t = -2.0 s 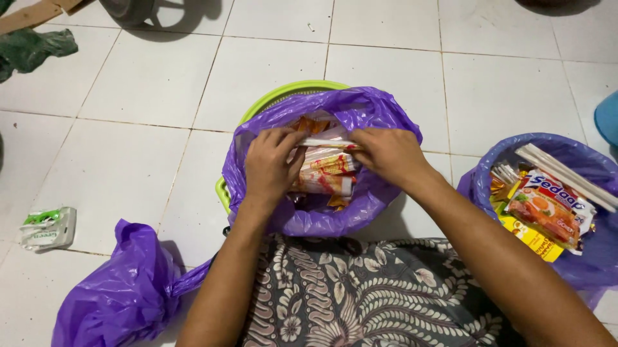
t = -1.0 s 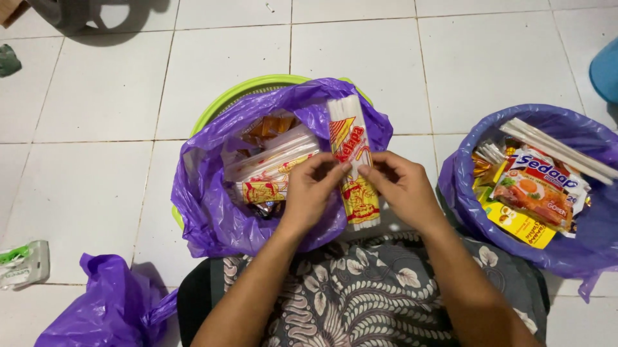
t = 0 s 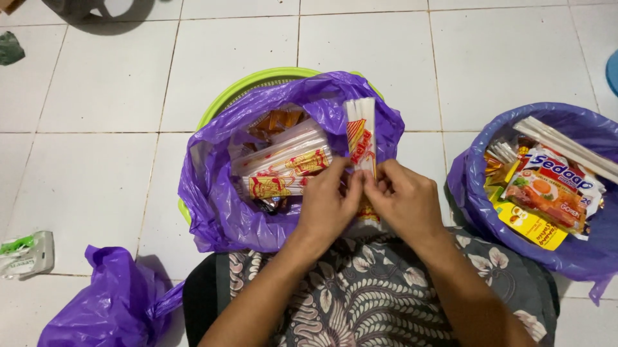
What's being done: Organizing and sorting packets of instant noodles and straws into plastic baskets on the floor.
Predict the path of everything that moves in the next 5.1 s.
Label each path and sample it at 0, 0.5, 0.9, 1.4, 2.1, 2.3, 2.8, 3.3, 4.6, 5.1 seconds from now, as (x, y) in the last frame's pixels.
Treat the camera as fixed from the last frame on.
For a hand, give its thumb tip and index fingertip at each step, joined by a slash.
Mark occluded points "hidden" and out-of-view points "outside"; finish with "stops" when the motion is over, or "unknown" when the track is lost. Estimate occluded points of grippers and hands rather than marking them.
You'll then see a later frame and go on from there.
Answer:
straw packet with red and yellow label: (363, 164) (359, 167) (353, 171) (358, 202) (363, 196) (372, 190) (355, 180) (361, 170) (374, 196) (360, 186)
left hand: (362, 177)/(353, 167) (363, 176)/(353, 164) (336, 173)/(342, 160) (356, 201)/(347, 200) (355, 179)/(342, 178) (376, 187)/(365, 181) (363, 163)/(343, 179) (327, 142)/(319, 160) (363, 174)/(345, 190) (334, 159)/(327, 176)
right hand: (365, 177)/(380, 177) (371, 186)/(364, 174) (381, 187)/(376, 167) (363, 180)/(374, 203) (373, 173)/(384, 196) (377, 172)/(386, 193) (377, 164)/(391, 168) (401, 146)/(408, 161) (372, 169)/(382, 196) (381, 159)/(393, 178)

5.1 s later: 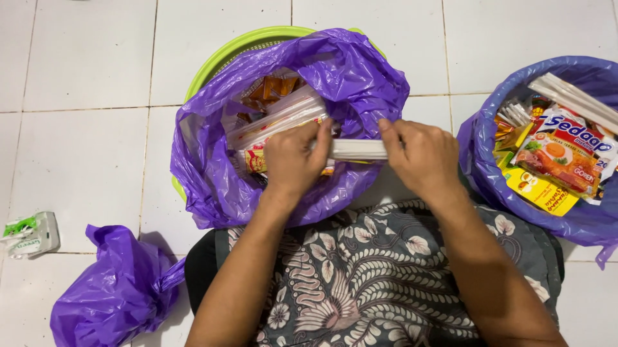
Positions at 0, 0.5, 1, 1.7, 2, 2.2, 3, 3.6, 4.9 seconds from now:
straw packet with red and yellow label: (359, 149) (359, 148) (358, 141) (493, 138) (529, 118) (529, 117) (550, 119) (576, 109) (576, 109)
straw packet with red and yellow label: (259, 160) (259, 160) (259, 160) (259, 160) (259, 160) (259, 160) (259, 160) (259, 160) (272, 149)
left hand: (332, 124)/(325, 143) (323, 116)/(321, 131) (336, 124)/(319, 142) (490, 136)/(513, 120) (539, 102)/(557, 86) (545, 100)/(559, 87) (518, 124)/(527, 101) (327, 123)/(321, 103) (247, 118)/(238, 107)
right hand: (382, 122)/(395, 143) (390, 121)/(398, 155) (387, 169)/(399, 141) (592, 175)/(602, 157) outside outside outside (435, 132)/(451, 97) (292, 166)/(287, 150)

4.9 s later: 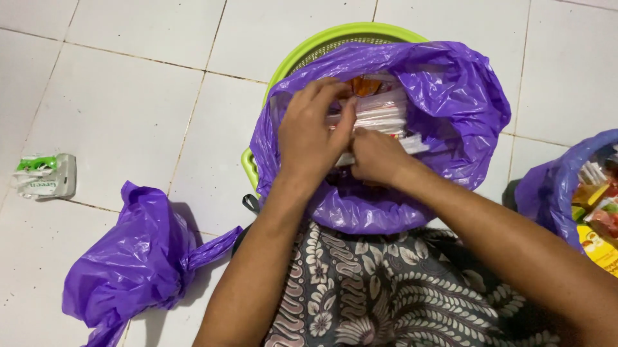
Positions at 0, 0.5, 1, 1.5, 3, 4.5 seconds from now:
straw packet with red and yellow label: (381, 149) (407, 133) (484, 120) (475, 133) (492, 126) (471, 173)
left hand: (355, 107)/(346, 92) (398, 141)/(396, 88) (476, 131)/(462, 77) (469, 138)/(462, 139) (477, 146)/(480, 119) (457, 173)/(487, 143)
right hand: (356, 166)/(355, 149) (421, 153)/(409, 124) (484, 144)/(473, 136) (489, 151)/(489, 139) (494, 162)/(493, 142) (476, 183)/(479, 179)

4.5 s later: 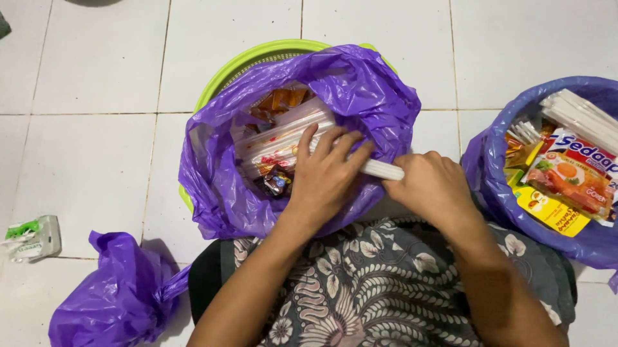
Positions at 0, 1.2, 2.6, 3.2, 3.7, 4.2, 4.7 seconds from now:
straw packet with red and yellow label: (379, 169) (367, 140) (363, 191) (356, 179) (390, 185) (463, 192) (507, 191)
left hand: (360, 172)/(372, 142) (347, 140)/(296, 85) (359, 198)/(351, 182) (360, 204)/(346, 189) (370, 220)/(360, 210) (505, 255)/(483, 219) (524, 193)/(550, 177)
right hand: (390, 176)/(396, 170) (382, 162)/(401, 162) (370, 191)/(360, 165) (380, 185)/(386, 179) (435, 233)/(451, 224) (546, 253)/(558, 224) (596, 237)/(606, 214)

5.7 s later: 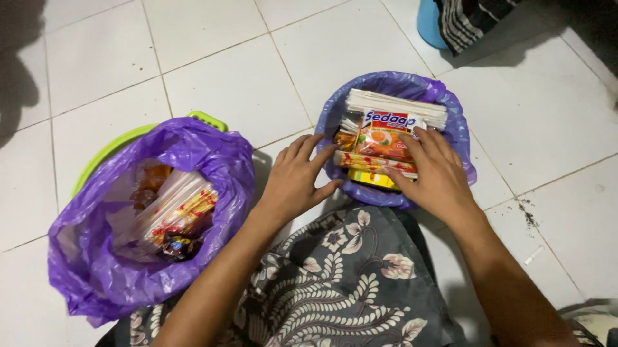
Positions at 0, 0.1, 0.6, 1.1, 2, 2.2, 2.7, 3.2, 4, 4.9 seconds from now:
straw packet with red and yellow label: (379, 164) (375, 162) (405, 150) stops
straw packet with red and yellow label: (182, 215) (182, 215) (182, 215) (179, 205) (188, 203) (181, 200) (203, 189) (224, 178) stops
left hand: (339, 184)/(333, 146) (324, 188)/(316, 149) (195, 215)/(167, 183) (154, 220)/(128, 193) (153, 220)/(124, 197) (142, 217)/(116, 195) (171, 213)/(156, 202) (190, 193)/(178, 188) (187, 174)/(195, 164) (199, 185)/(199, 181)
right hand: (390, 171)/(405, 135) (377, 175)/(390, 136) (273, 195)/(276, 152) (188, 208)/(166, 167) (212, 206)/(206, 196) (194, 201)/(193, 186) (214, 190)/(209, 179) (236, 182)/(237, 169) (199, 176)/(209, 172) (205, 182)/(213, 176)

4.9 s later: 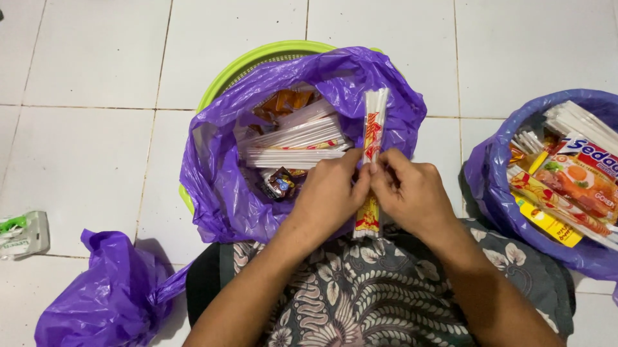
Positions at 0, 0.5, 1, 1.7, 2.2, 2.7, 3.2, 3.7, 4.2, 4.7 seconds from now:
straw packet with red and yellow label: (371, 164) (360, 158) (367, 190) (383, 183) (377, 177) (367, 171) (353, 165) (360, 175) (359, 183) (355, 166)
left hand: (368, 169)/(362, 162) (356, 167)/(361, 147) (365, 184)/(358, 183) (382, 179)/(369, 177) (364, 153)/(342, 182) (359, 145)/(334, 162) (320, 121)/(312, 137) (330, 127)/(325, 147) (356, 145)/(348, 164) (313, 115)/(309, 141)
right hand: (373, 167)/(380, 163) (389, 166)/(388, 162) (373, 167)/(383, 172) (393, 157)/(402, 180) (393, 155)/(399, 172) (384, 164)/(395, 177) (382, 167)/(390, 175) (365, 176)/(381, 148) (363, 173)/(371, 193) (358, 205)/(389, 172)

